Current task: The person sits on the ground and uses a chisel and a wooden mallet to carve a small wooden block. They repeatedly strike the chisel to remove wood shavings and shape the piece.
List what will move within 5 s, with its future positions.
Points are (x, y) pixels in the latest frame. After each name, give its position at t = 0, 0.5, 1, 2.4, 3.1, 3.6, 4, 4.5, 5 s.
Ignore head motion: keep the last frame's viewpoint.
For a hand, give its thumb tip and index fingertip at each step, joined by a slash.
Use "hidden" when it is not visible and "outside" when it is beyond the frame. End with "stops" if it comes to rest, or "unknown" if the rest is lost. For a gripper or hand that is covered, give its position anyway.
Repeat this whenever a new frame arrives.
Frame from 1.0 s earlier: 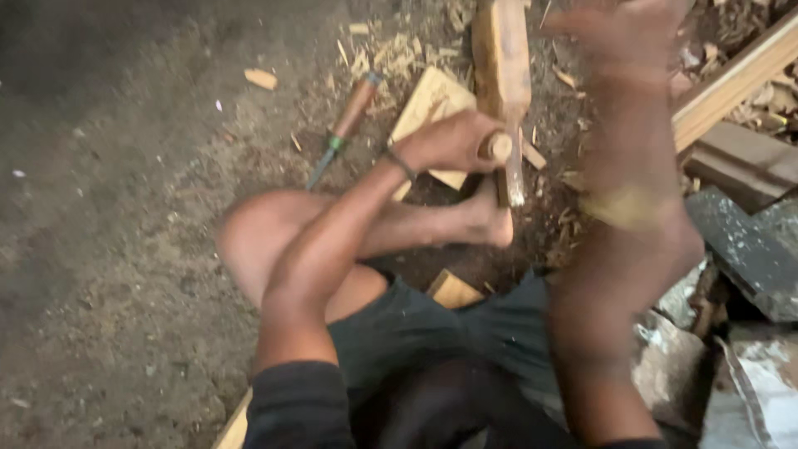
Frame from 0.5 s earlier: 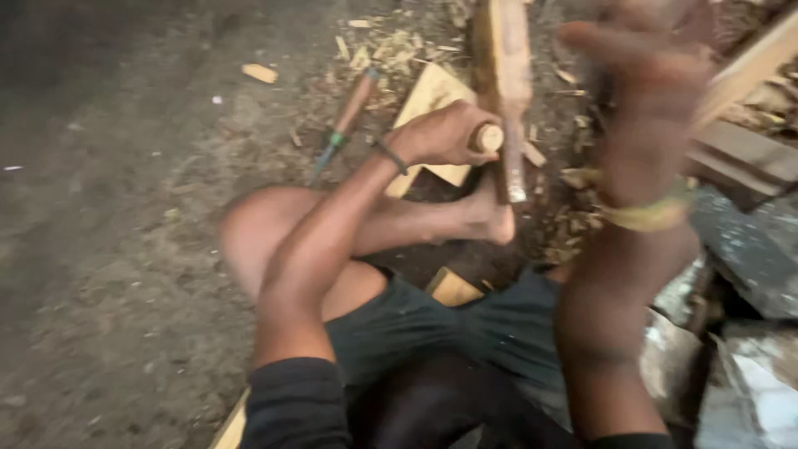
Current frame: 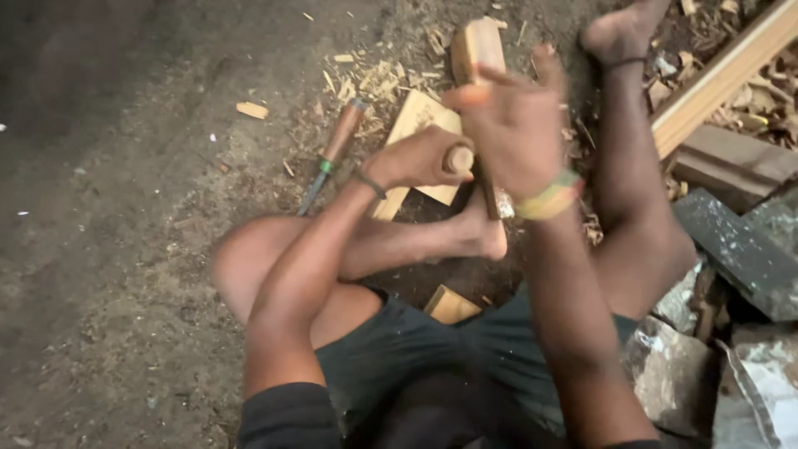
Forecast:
chisel with round pale-topped wooden handle: (459, 160) hidden hidden (438, 137) hidden hidden (444, 156) (442, 152) (441, 129)
left hand: (466, 179)/(467, 161) (459, 178)/(458, 161) (451, 186)/(453, 163) (458, 162)/(447, 148) (457, 177)/(463, 154) (445, 168)/(446, 153) (446, 175)/(449, 155) (448, 172)/(449, 152) (447, 149)/(449, 128)
right hand: (464, 102)/(452, 99) (423, 97)/(441, 109) (412, 109)/(432, 119) (539, 145)/(517, 137) (405, 105)/(412, 101) (387, 124)/(425, 136) (478, 95)/(470, 99) (481, 104)/(493, 105) (437, 84)/(446, 76)

